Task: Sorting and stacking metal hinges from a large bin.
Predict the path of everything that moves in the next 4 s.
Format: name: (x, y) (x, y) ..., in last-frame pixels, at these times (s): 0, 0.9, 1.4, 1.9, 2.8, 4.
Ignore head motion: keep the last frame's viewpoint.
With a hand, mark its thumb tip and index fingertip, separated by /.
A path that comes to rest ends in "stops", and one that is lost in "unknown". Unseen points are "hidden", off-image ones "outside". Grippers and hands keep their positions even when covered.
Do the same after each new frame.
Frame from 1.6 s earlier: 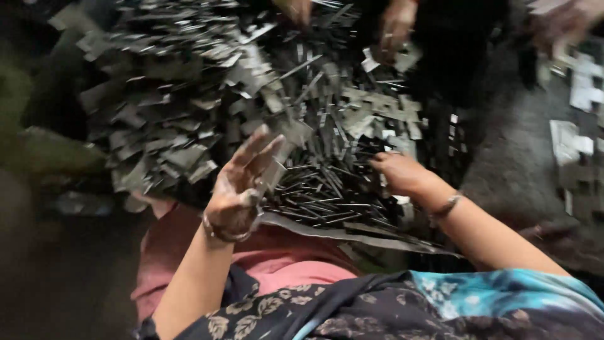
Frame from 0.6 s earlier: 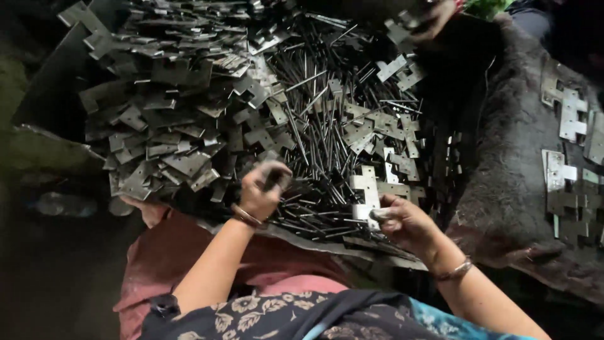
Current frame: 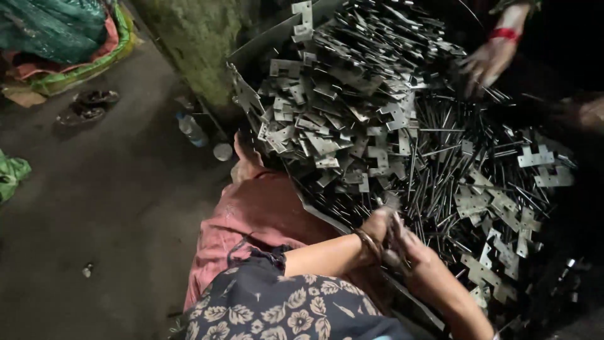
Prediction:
steel hinge leaf: (389, 219) outside outside stops
steel hinge leaf: (396, 241) outside outside stops
steel hinge leaf: hidden (369, 189) (327, 168) (388, 269) (375, 243) (588, 331)
steel hinge leaf: hidden hidden (455, 286) (491, 304) (475, 303) outside
left hand: (394, 203)/(406, 214) (379, 212)/(392, 202) (355, 165)/(365, 156) (413, 280)/(422, 276) (391, 249)/(402, 242) (403, 222)/(421, 202)
right hand: (410, 259)/(395, 226) outside (457, 309)/(474, 309) (566, 331)/(579, 308) (522, 336)/(532, 318) outside

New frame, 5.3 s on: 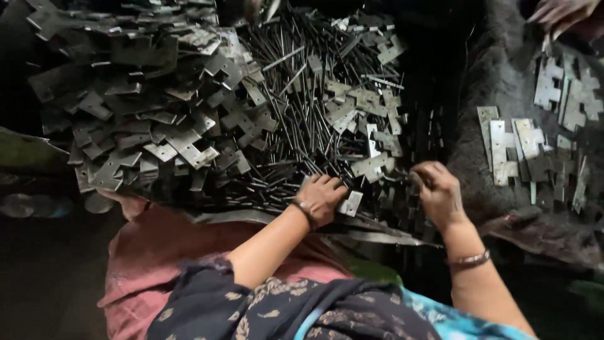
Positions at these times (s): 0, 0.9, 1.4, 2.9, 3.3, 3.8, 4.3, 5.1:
steel hinge leaf: (338, 197) (443, 160) (530, 130) hidden hidden (576, 156) hidden hidden
steel hinge leaf: (408, 178) (372, 194) (556, 139) hidden hidden (588, 160) hidden hidden
steel hinge leaf: hidden hidden (301, 170) (262, 175) (291, 183) (406, 180) (508, 140) (510, 151)
steel hinge leaf: hidden hidden hidden (377, 163) (302, 199) (417, 181) (517, 145) (520, 153)
steel hinge leaf: hidden hidden (201, 147) (201, 147) (201, 147) (198, 153) (266, 153) (329, 212)
left hand: (329, 205)/(339, 195) (300, 201)/(299, 150) (282, 162)/(288, 151) (267, 156)/(269, 148) (298, 167)/(319, 175) (235, 179)/(232, 141) (270, 154)/(269, 139) (325, 213)/(338, 198)
right hand: (415, 175)/(414, 168) (382, 183)/(367, 159) (519, 165)/(531, 139) (391, 174)/(371, 157) (318, 211)/(300, 187) (428, 204)/(401, 165) (477, 173)/(485, 146) (420, 169)/(421, 162)

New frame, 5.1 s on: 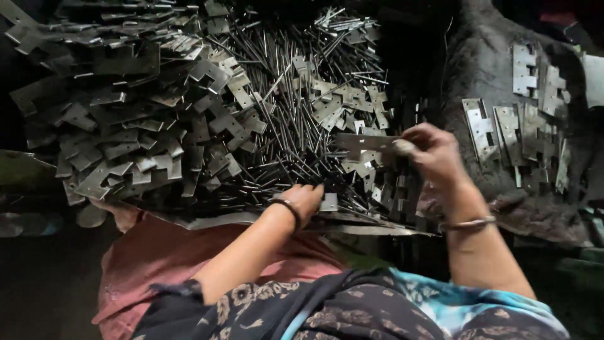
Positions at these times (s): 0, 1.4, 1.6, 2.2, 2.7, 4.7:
steel hinge leaf: (313, 201) (419, 123) (479, 113) hidden hidden hidden
steel hinge leaf: (368, 147) (427, 127) (489, 114) hidden hidden hidden
steel hinge leaf: hidden (195, 146) (248, 136) (173, 145) (271, 199) (475, 131)
steel hinge leaf: hidden hidden hidden (363, 154) (371, 161) (482, 130)
left hand: (310, 203)/(321, 187) (190, 169)/(195, 147) (213, 141)/(212, 130) (174, 127)/(188, 120) (278, 204)/(285, 196) (254, 176)/(253, 153)
right hand: (394, 150)/(395, 143) (436, 146)/(436, 123) (498, 126)/(515, 93) (370, 170)/(353, 151) (377, 167)/(370, 156) (380, 199)/(383, 188)

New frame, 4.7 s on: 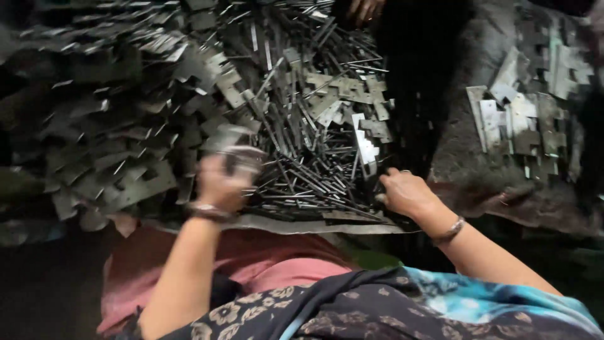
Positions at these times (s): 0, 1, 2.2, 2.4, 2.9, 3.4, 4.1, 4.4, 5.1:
steel hinge leaf: (231, 151) (251, 199) (547, 108) (492, 134) (492, 134) hidden hidden hidden hidden
steel hinge leaf: (379, 183) (348, 169) (555, 112) (501, 134) (501, 134) hidden hidden hidden hidden
steel hinge leaf: hidden hidden (174, 152) (207, 151) (298, 181) (280, 182) (350, 176) (423, 136) (490, 129)
steel hinge leaf: hidden hidden hidden hidden (367, 191) (383, 150) (360, 177) (436, 138) (500, 128)
steel hinge leaf: hidden hidden hidden hidden hidden hidden (203, 142) (277, 170) (292, 219)
left hand: (254, 172)/(252, 149) (255, 192)/(258, 170) (176, 168)/(178, 148) (197, 165)/(197, 148) (290, 171)/(294, 168) (292, 166)/(298, 155) (235, 162)/(228, 143) (275, 199)/(275, 177) (194, 155)/(187, 152)
right hand: (384, 194)/(387, 182) (370, 174)/(369, 162) (518, 144)/(526, 119) (404, 177)/(392, 151) (376, 196)/(361, 186) (385, 156)/(380, 138) (365, 188)/(357, 167) (436, 167)/(444, 134) (367, 196)/(376, 170)

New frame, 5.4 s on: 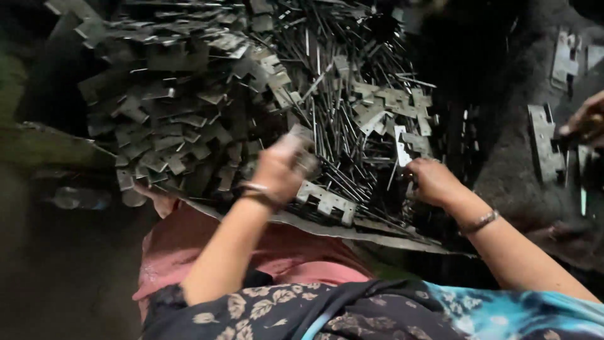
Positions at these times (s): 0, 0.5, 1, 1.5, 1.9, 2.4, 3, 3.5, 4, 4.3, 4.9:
steel hinge leaf: (327, 203) (327, 203) (327, 203) (327, 203) (327, 203) (364, 212) (326, 153) (300, 183) (279, 183) (279, 186) (273, 174)
steel hinge leaf: (298, 151) (302, 169) (232, 162) (263, 185) (297, 185) (550, 138) (599, 129) stops
steel hinge leaf: hidden hidden (415, 169) (435, 123) (326, 155) (563, 143) outside stops
bunch of steel hinge leaves: hidden hidden hidden hidden hidden hidden hidden hidden (464, 160) (382, 154) (409, 178)
left hand: (299, 158)/(303, 155) (324, 183)/(325, 179) (245, 158)/(245, 147) (271, 171)/(273, 163) (296, 168)/(309, 154) (341, 218)/(356, 195) (295, 155)/(302, 126) (317, 190)/(313, 176) (304, 195)/(308, 186) (303, 194)/(310, 185) (282, 180)/(289, 166)
right hand: (413, 194)/(413, 175) (414, 180)/(393, 169) (422, 171)/(411, 169) (438, 117)/(428, 99) (331, 172)/(320, 146) (541, 155)/(538, 135) (433, 170)/(477, 151) (455, 176)/(477, 159) (464, 163)/(475, 157) (409, 157)/(404, 144) (452, 128)/(491, 126)

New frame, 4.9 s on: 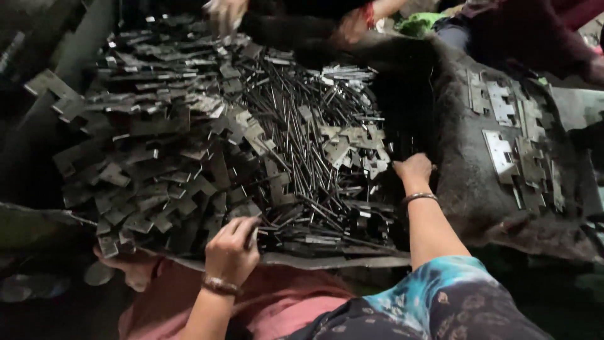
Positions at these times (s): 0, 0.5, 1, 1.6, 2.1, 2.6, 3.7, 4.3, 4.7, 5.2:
steel hinge leaf: (249, 232) (243, 237) (243, 232) (241, 221) (215, 193) (270, 221) (298, 196) (430, 157) (466, 163) (466, 163)
bunch of steel hinge leaves: hidden (401, 157) (341, 140) (313, 122) (294, 162) stops
steel hinge leaf: hidden hidden hidden hidden (325, 175) (331, 192) (309, 193) (437, 160) (473, 163) (473, 163)
steel hinge leaf: hidden hidden hidden hidden hidden hidden hidden (194, 218) (244, 195) (274, 211)
left hand: (253, 233)/(258, 219) (245, 235)/(249, 222) (247, 228)/(245, 219) (230, 223)/(231, 216) (246, 206)/(231, 174) (278, 221)/(274, 211) (315, 205)/(292, 188) (199, 231)/(198, 225) (226, 197)/(220, 186) (270, 226)/(272, 206)
right hand: (393, 160)/(422, 155) (394, 154)/(409, 150) (372, 161)/(370, 152) (319, 132)/(319, 120) (332, 184)/(321, 165) (347, 201)/(343, 197) (325, 217)/(311, 184) (441, 178)/(443, 151) (423, 169)/(422, 150) (315, 190)/(307, 158)

